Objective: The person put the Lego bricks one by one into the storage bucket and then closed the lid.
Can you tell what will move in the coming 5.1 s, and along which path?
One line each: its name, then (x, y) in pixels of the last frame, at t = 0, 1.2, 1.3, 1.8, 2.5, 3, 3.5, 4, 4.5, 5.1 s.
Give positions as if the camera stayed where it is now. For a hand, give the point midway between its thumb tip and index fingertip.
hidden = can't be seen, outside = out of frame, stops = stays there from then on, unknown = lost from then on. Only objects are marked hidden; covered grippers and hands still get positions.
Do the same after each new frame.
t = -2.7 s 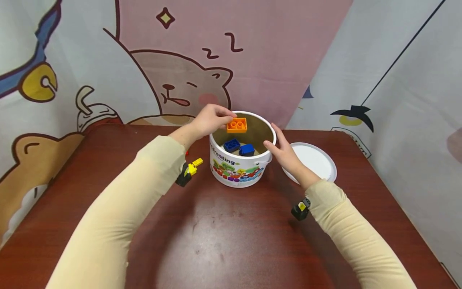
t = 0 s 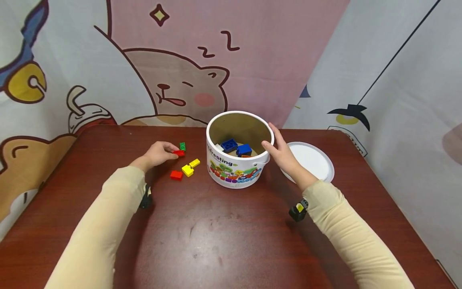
red Lego brick: (179, 153) (178, 131) (178, 129) (187, 119) (224, 120) (236, 124) hidden hidden hidden hidden
left hand: (182, 154) (181, 132) (181, 130) (192, 120) (228, 121) (239, 125) (232, 118) (190, 131) (189, 144) (189, 151)

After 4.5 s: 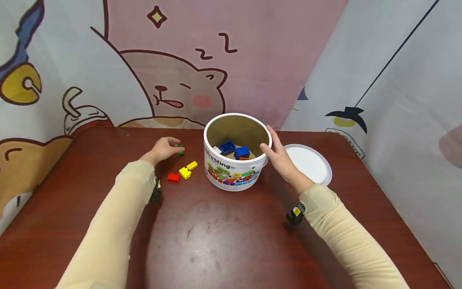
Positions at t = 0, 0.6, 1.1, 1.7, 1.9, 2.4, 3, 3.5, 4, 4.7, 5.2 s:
green Lego brick: (181, 149) (180, 150) (171, 143) (174, 132) (177, 129) (184, 122) (214, 118) (235, 148) hidden hidden hidden
left hand: (187, 146) (186, 153) (179, 147) (182, 136) (185, 132) (191, 123) (219, 116) (235, 121) (208, 124) (180, 157) (177, 170)

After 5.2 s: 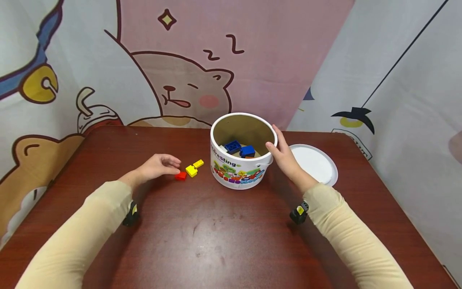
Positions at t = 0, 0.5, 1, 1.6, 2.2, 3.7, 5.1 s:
red Lego brick: (180, 176) (182, 175) (179, 169) (177, 150) (191, 131) (237, 154) hidden
left hand: (184, 168) (187, 175) (185, 169) (183, 151) (196, 131) (243, 126) (196, 170)

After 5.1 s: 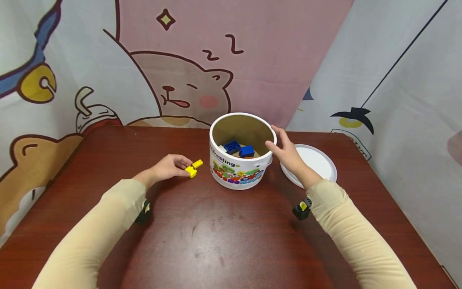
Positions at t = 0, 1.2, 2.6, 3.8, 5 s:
yellow Lego brick: (191, 171) (183, 160) (205, 123) hidden hidden
left hand: (195, 170) (187, 161) (211, 123) (241, 120) (202, 157)

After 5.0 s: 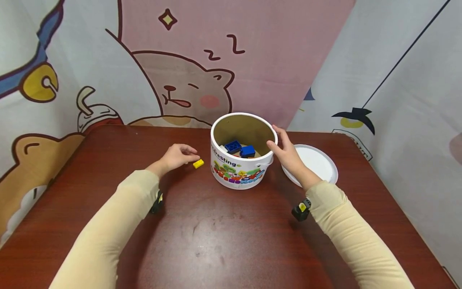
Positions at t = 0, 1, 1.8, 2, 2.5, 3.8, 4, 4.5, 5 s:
narrow yellow Lego brick: (199, 164) (196, 159) (188, 136) (187, 130) (201, 119) (238, 122) (238, 135) (238, 154) (238, 154)
left hand: (202, 156) (200, 160) (191, 136) (191, 131) (205, 121) (242, 122) (243, 124) (248, 123) (282, 126)
right hand: (276, 134) (276, 134) (276, 134) (275, 134) (276, 135) (276, 134) (276, 134) (279, 131) (313, 132)

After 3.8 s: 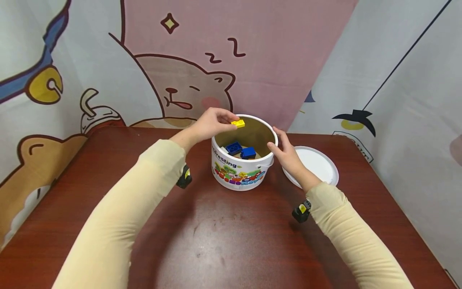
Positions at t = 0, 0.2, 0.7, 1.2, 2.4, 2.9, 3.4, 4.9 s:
narrow yellow Lego brick: (238, 124) (238, 137) (239, 155) stops
white round bucket lid: (311, 168) (311, 168) (311, 168) (311, 168) (311, 168) (311, 169) (311, 172) (337, 150)
left hand: (242, 124) (243, 125) (248, 125) (282, 128) (301, 161) (293, 165) (294, 164) (315, 140)
right hand: (276, 136) (276, 136) (279, 133) (313, 134) (350, 155) (347, 158) (344, 164) (365, 148)

